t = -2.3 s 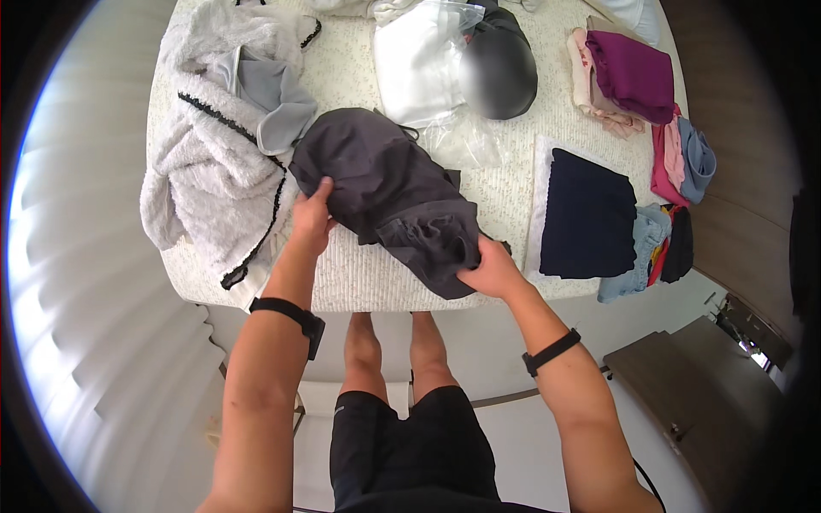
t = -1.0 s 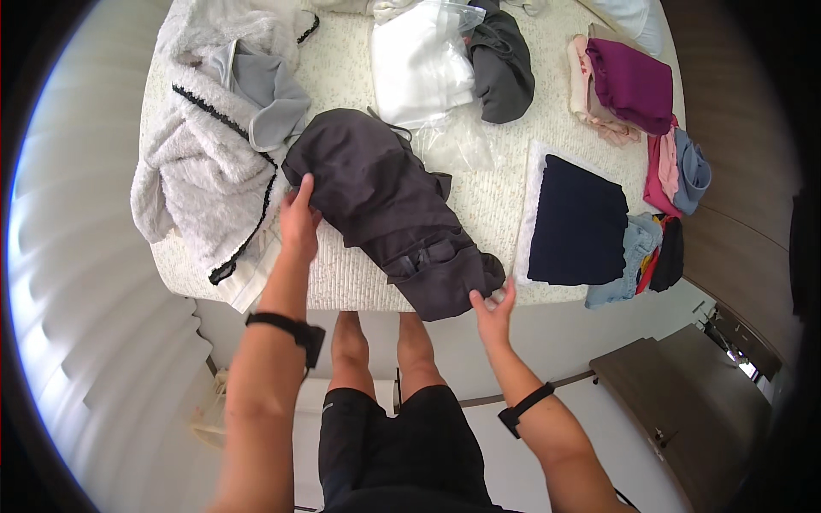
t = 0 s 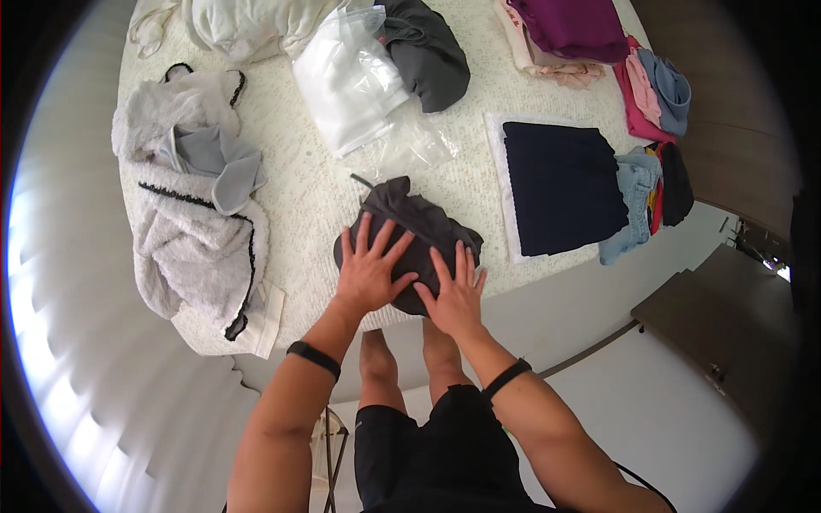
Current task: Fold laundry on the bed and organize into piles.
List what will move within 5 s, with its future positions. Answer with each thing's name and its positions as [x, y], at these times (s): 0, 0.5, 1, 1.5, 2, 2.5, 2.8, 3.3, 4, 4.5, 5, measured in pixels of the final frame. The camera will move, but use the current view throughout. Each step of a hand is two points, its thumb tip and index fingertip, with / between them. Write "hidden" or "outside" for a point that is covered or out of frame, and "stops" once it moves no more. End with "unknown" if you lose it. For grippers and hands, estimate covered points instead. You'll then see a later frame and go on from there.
dark gray garment: [410, 241] [409, 253] [419, 289] [591, 336] [659, 279] [646, 283] [656, 276] [674, 251] [681, 87] [671, 84] [672, 88]
left hand: [412, 274]/[405, 238] [371, 250]/[340, 219] [366, 245]/[368, 254] [551, 309]/[542, 291] [638, 273]/[625, 254] [614, 281]/[599, 274] [627, 278]/[609, 276] [642, 260]/[624, 248] [640, 126]/[621, 114] [588, 299]/[572, 298] [554, 291]/[531, 280]
right hand: [417, 289]/[435, 253] [437, 295]/[471, 261] [448, 298]/[440, 271] [605, 335]/[584, 307] [651, 276]/[628, 264] [643, 279]/[624, 272] [650, 275]/[631, 267] [672, 253]/[653, 239] [671, 118]/[676, 96] [664, 134]/[668, 105] [622, 228]/[622, 206]

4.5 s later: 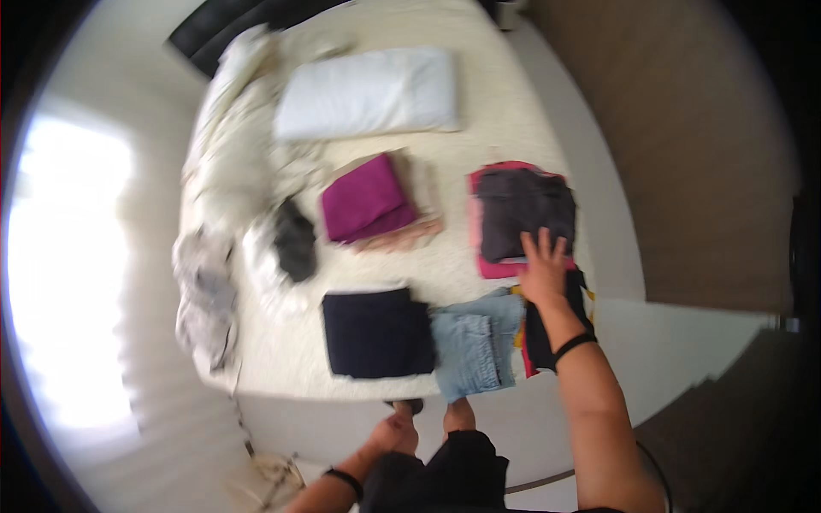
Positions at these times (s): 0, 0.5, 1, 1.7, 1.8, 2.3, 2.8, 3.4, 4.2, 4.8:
white fluffy jacket with black trim: [205, 308] [205, 308] [205, 308] [209, 283] [193, 289] [68, 289] [85, 377] [175, 464] [139, 503] outside
left hand: [412, 423]/[409, 420] [334, 395]/[331, 386] [272, 371]/[274, 367] [217, 284]/[219, 284] [179, 279]/[182, 279] unknown
right hand: [533, 272]/[534, 236] [493, 372]/[502, 350] [409, 400]/[423, 388] [366, 432]/[380, 418] [357, 424]/[369, 409] [334, 390]/[339, 374] [210, 337]/[209, 310] [212, 399]/[215, 403] [125, 467]/[122, 457] outside

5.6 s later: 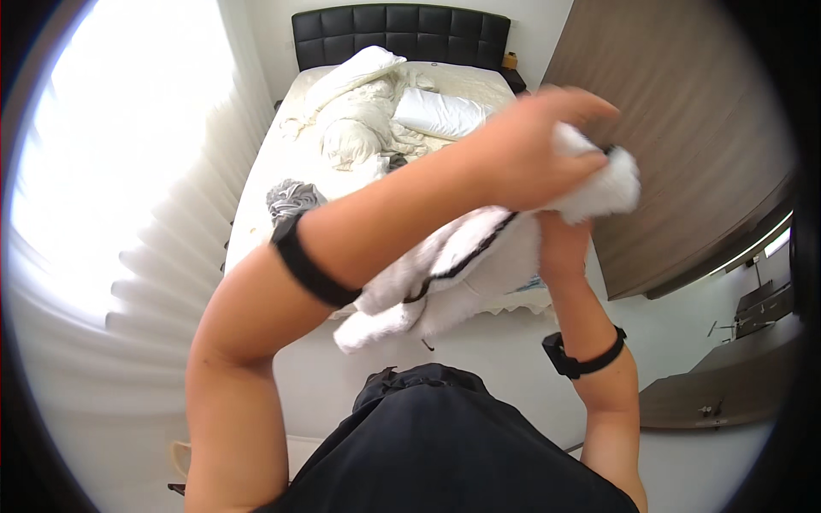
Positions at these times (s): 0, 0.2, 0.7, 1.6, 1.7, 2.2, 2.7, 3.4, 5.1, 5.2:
white fluffy jacket with black trim: [468, 256] [568, 246] [652, 339] [673, 318] [674, 310] [680, 239] [640, 194] [620, 153] [618, 93] [617, 91]
left hand: [585, 159]/[587, 113] [432, 221]/[433, 231] [574, 335]/[564, 353] [680, 253]/[678, 251] [691, 247]/[688, 248] [692, 223]/[690, 224] [633, 152]/[627, 155] [609, 174]/[607, 175] [604, 79]/[603, 74] [605, 79]/[603, 76]
right hand: [537, 216]/[550, 181] [674, 232]/[666, 211] [735, 334]/[731, 315] [703, 400]/[699, 399] [684, 391]/[679, 390] [686, 251]/[685, 255] [668, 189]/[668, 179] [634, 144]/[631, 142] [637, 107]/[640, 105] [633, 104]/[635, 101]

